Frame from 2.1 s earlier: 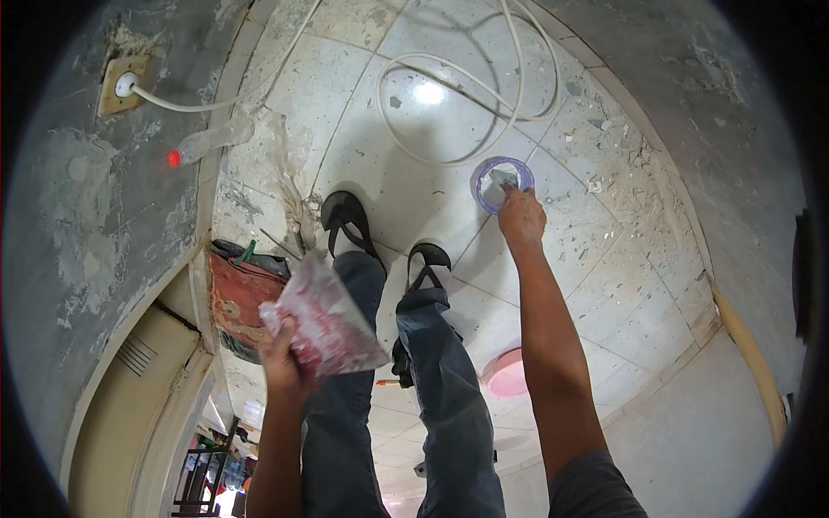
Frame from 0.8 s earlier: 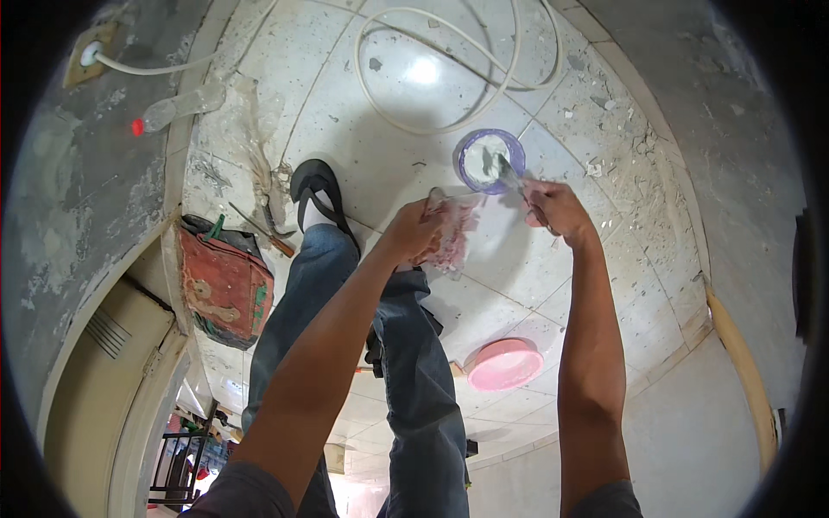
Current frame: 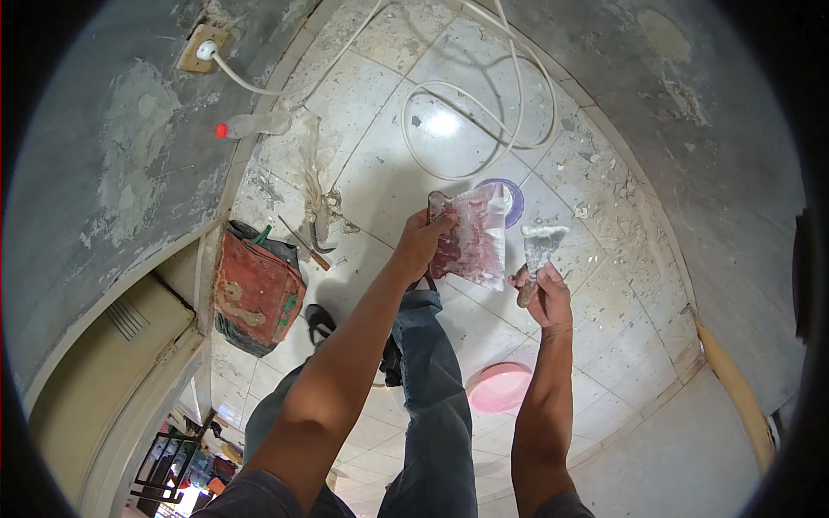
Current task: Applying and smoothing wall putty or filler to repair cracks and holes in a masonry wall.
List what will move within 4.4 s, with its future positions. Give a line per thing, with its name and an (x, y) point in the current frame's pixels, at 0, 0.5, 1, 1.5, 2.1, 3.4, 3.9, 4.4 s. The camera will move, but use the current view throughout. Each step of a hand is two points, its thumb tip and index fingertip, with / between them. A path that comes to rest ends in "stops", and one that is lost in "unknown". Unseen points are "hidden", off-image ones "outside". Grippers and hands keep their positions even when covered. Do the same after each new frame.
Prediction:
wide red plastic scraper: (469, 237) (296, 418) hidden hidden hidden hidden hidden hidden
metal putty knife: (538, 256) (474, 440) hidden hidden hidden hidden hidden hidden
left hand: (452, 216)/(456, 218) (243, 389)/(269, 363) unknown
right hand: (541, 270)/(529, 260) (486, 467)/(455, 448) unknown

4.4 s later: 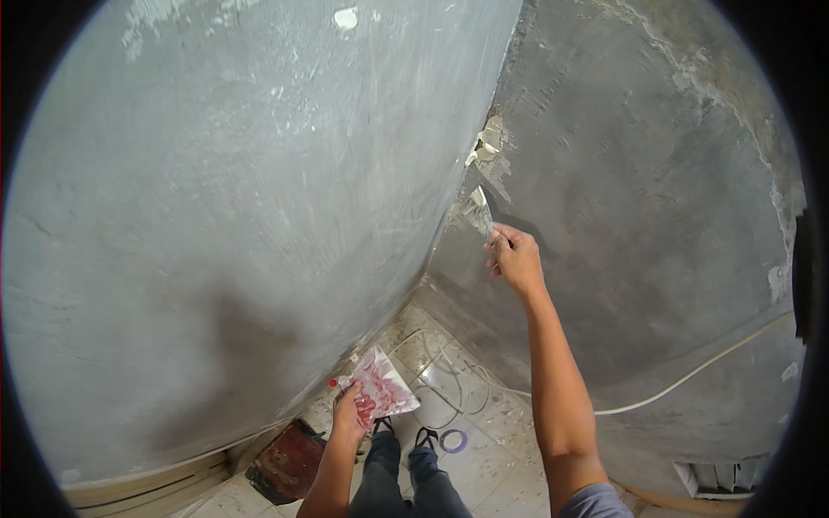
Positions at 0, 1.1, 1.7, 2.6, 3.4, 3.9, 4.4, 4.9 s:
wide red plastic scraper: (380, 388) (359, 406) (352, 407) (354, 405) (361, 406) (362, 406) (369, 407) (386, 400)
metal putty knife: (484, 220) (482, 183) (463, 205) (492, 179) (494, 178) (499, 178) (526, 184) (496, 184)
left hand: (358, 384)/(360, 383) (336, 405)/(339, 403) (330, 403)/(331, 403) (331, 403)/(334, 403) (339, 405)/(342, 403) (341, 406)/(344, 405) (347, 407)/(350, 406) (362, 398)/(365, 397)
right hand: (492, 234)/(485, 228) (492, 197)/(490, 191) (477, 216)/(470, 210) (499, 189)/(482, 197) (501, 179)/(489, 195) (510, 177)/(511, 203) (537, 190)/(537, 216) (506, 192)/(506, 214)

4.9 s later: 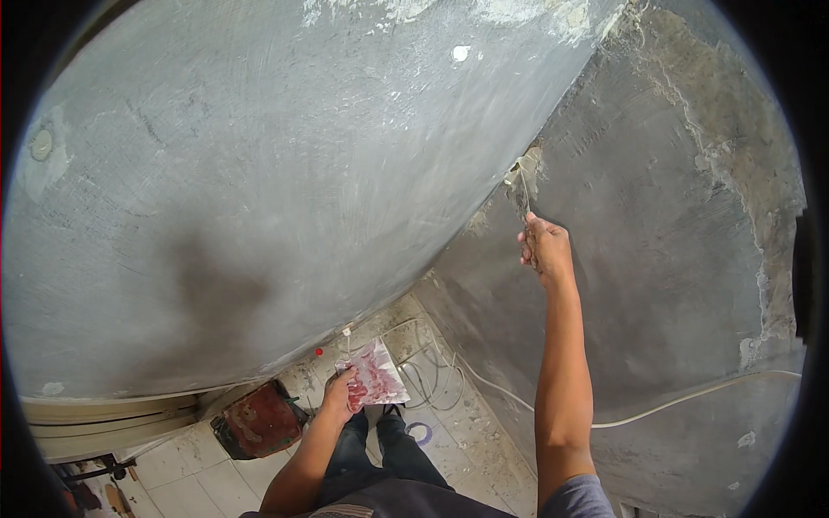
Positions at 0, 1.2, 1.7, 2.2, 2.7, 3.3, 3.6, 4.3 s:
wide red plastic scraper: (373, 376) (435, 332) (434, 333) (415, 340) (418, 341) (444, 332) (480, 284) (472, 335)
metal putty knife: (523, 205) (557, 253) (551, 190) (555, 169) (561, 169) (560, 193) (525, 257) (540, 345)
left hand: (351, 369)/(354, 369) (410, 321)/(411, 321) (410, 320)/(414, 317) (393, 331)/(396, 330) (396, 332)/(399, 330) (423, 320)/(425, 322) (455, 269)/(458, 270) (463, 304)/(469, 298)
right hand: (530, 214)/(525, 233) (565, 281)/(576, 256) (563, 214)/(557, 202) (563, 182)/(556, 181) (575, 182)/(568, 184) (576, 218)/(572, 208) (555, 281)/(554, 264) (568, 345)/(555, 349)

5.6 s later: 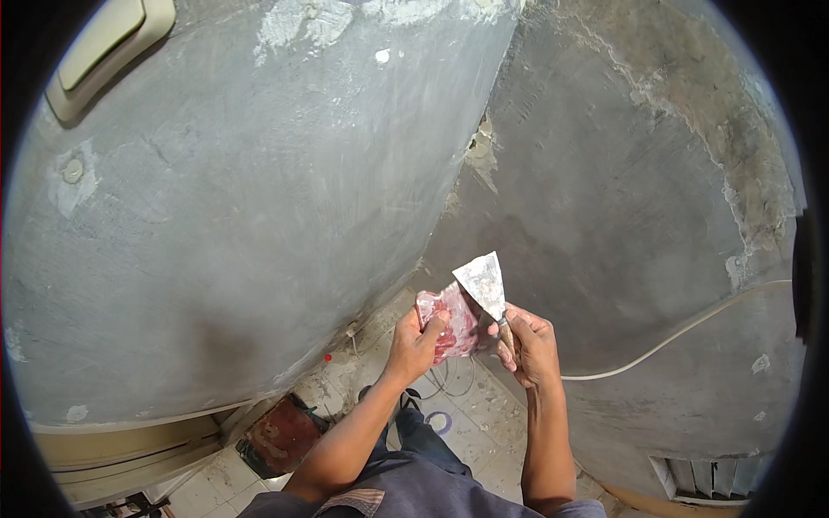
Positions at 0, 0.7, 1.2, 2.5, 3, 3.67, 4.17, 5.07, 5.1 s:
wide red plastic scraper: (449, 321) (417, 305) (430, 306) (424, 315) (424, 317) (423, 313) (412, 320) (393, 331) (390, 333)
metal putty knife: (490, 298) (512, 217) (496, 146) (508, 144) (515, 139) (509, 139) (489, 160) (485, 213) (483, 212)
left hand: (443, 312)/(447, 312) (398, 301)/(400, 296) (411, 304)/(413, 300) (406, 314)/(407, 310) stops
right hand: (511, 311)/(494, 305) (525, 234)/(513, 221) (519, 174)/(506, 155) (531, 176)/(520, 152) (535, 169)/(525, 146) (532, 166)/(520, 147) (509, 193)/(499, 167) (482, 230)/(472, 224) (480, 228)/(471, 223)

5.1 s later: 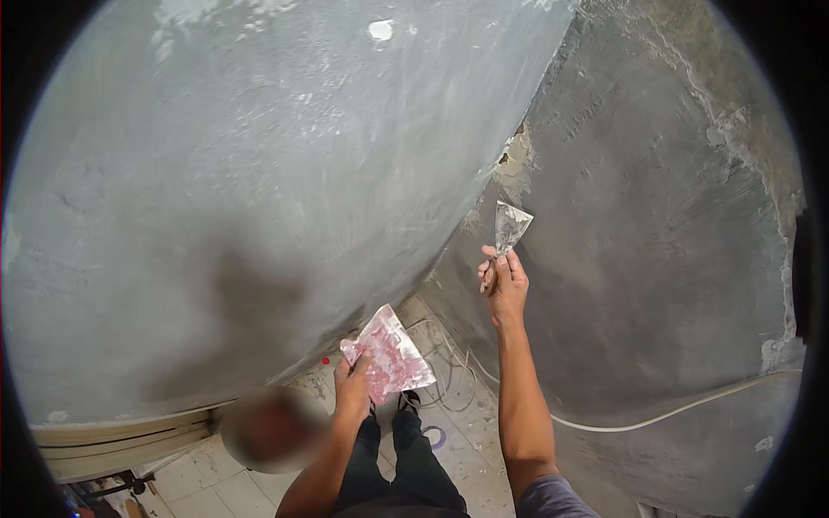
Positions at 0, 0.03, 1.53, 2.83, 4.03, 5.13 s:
metal putty knife: (506, 237) (504, 235) (513, 204) (532, 174) (544, 174) (553, 153)
right hand: (500, 256)/(490, 247) (498, 254)/(488, 245) (516, 221)/(514, 211) (547, 223)/(538, 187) (563, 221)/(554, 186) (577, 197)/(563, 164)

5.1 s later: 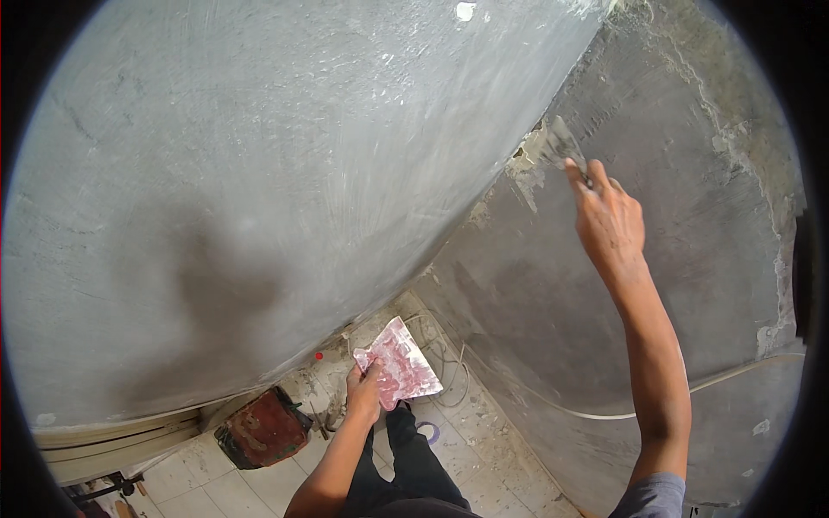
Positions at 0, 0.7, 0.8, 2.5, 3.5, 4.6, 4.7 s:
metal putty knife: (569, 152) (582, 157) (565, 174) (554, 185) (519, 183) stops
right hand: (591, 196)/(578, 163) (596, 206)/(582, 169) (581, 222)/(569, 185) (571, 229)/(560, 196) (535, 222)/(523, 196) stops

